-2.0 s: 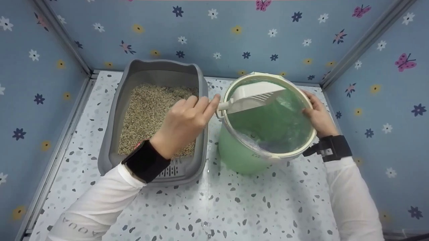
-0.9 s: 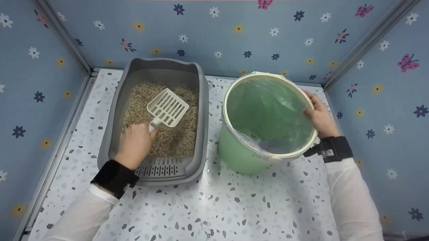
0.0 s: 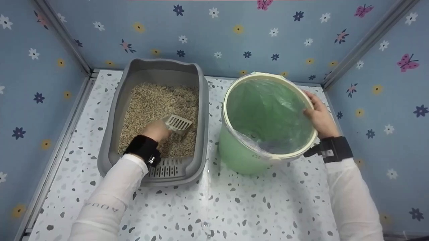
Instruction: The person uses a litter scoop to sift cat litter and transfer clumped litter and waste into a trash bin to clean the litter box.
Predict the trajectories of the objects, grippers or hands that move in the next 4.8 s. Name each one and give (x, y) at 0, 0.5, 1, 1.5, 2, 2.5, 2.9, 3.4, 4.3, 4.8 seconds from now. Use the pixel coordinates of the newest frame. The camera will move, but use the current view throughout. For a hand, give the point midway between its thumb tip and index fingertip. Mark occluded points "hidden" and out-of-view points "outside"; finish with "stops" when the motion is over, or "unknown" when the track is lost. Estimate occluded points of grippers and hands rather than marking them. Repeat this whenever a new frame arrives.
white slotted litter scoop: (177, 124) (180, 118) (184, 112) (183, 109) (183, 107) (180, 105) (174, 91) (168, 87) (165, 88) (164, 95)
clumps of cat litter: hidden hidden hidden hidden (185, 103) (182, 101) (177, 86) (170, 83) (163, 92) (161, 101)
left hand: (162, 130) (166, 120) (172, 114) (173, 114) (175, 120) (174, 119) (167, 107) (159, 109) (155, 114) (147, 119)

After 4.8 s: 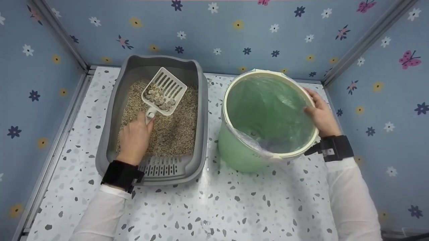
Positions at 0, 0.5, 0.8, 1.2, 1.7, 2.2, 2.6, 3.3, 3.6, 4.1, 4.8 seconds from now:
white slotted litter scoop: (163, 93) (170, 101) (168, 101) (167, 111) (168, 111) (175, 102) (189, 88) (245, 85) (257, 100) (262, 107) (251, 93)
clumps of cat litter: (160, 98) (167, 108) (166, 108) (163, 117) (164, 112) (169, 104) (182, 89) (241, 84) hidden hidden hidden
left hand: (146, 117) (148, 120) (151, 124) (156, 133) (155, 134) (157, 127) (169, 116) (209, 101) (217, 104) (219, 107) (217, 119)

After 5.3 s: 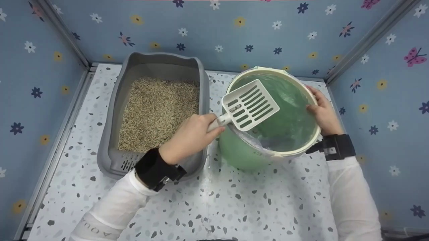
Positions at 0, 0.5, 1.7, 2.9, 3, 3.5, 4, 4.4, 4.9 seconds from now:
white slotted litter scoop: (248, 106) (197, 90) (147, 143) (145, 137) (145, 137) (145, 136) (145, 135) (141, 129) (136, 122)
left hand: (215, 126) (175, 118) (129, 155) (128, 156) (128, 156) (130, 156) (130, 155) (125, 146) (117, 134)
right hand: (300, 93) (300, 93) (301, 93) (217, 166) (206, 168) (161, 175) (152, 170) (143, 168) (140, 167)

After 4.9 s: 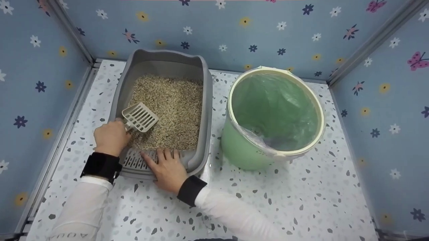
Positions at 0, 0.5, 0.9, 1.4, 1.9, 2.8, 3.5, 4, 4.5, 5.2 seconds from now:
white slotted litter scoop: (139, 118) (146, 119) (149, 117) (151, 119) (154, 123) (159, 127) (160, 130) (153, 112) (152, 109) (151, 115)
left hand: (120, 130) (109, 121) (108, 123) (107, 127) (114, 138) (121, 146) (128, 151) (119, 131) (118, 131) (121, 141)
right hand: (142, 164) (141, 164) (142, 165) (149, 169) (162, 171) (176, 170) (177, 170) (154, 175) (157, 175) (166, 176)

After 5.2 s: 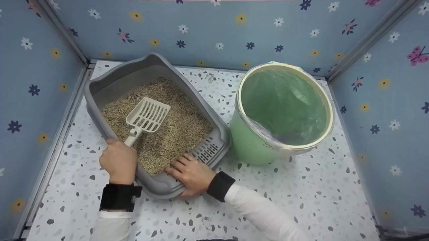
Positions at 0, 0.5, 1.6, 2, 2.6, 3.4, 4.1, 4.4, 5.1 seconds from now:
white slotted litter scoop: (147, 116) (149, 121) (133, 107) (130, 108) (138, 113) (140, 117) (120, 112) (125, 114) (134, 121)
left hand: (117, 144) (122, 151) (110, 140) (109, 142) (121, 147) (115, 146) (100, 140) (104, 143) (115, 153)
right hand: (164, 178) (174, 177) (156, 184) (161, 183) (177, 178) (171, 172) (167, 164) (172, 166) (186, 164)

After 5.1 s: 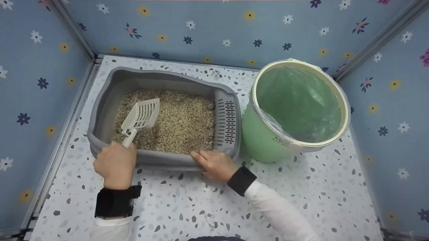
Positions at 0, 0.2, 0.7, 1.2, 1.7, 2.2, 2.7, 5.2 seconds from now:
white slotted litter scoop: (140, 116) (141, 116) (140, 114) (149, 130) (143, 135) (129, 134) (130, 131) hidden
left hand: (121, 147) (122, 148) (122, 148) (124, 147) (121, 145) (108, 137) (108, 127) unknown
right hand: (190, 161) (192, 161) (191, 160) (192, 160) (280, 137) (339, 82) (333, 86) (331, 86)

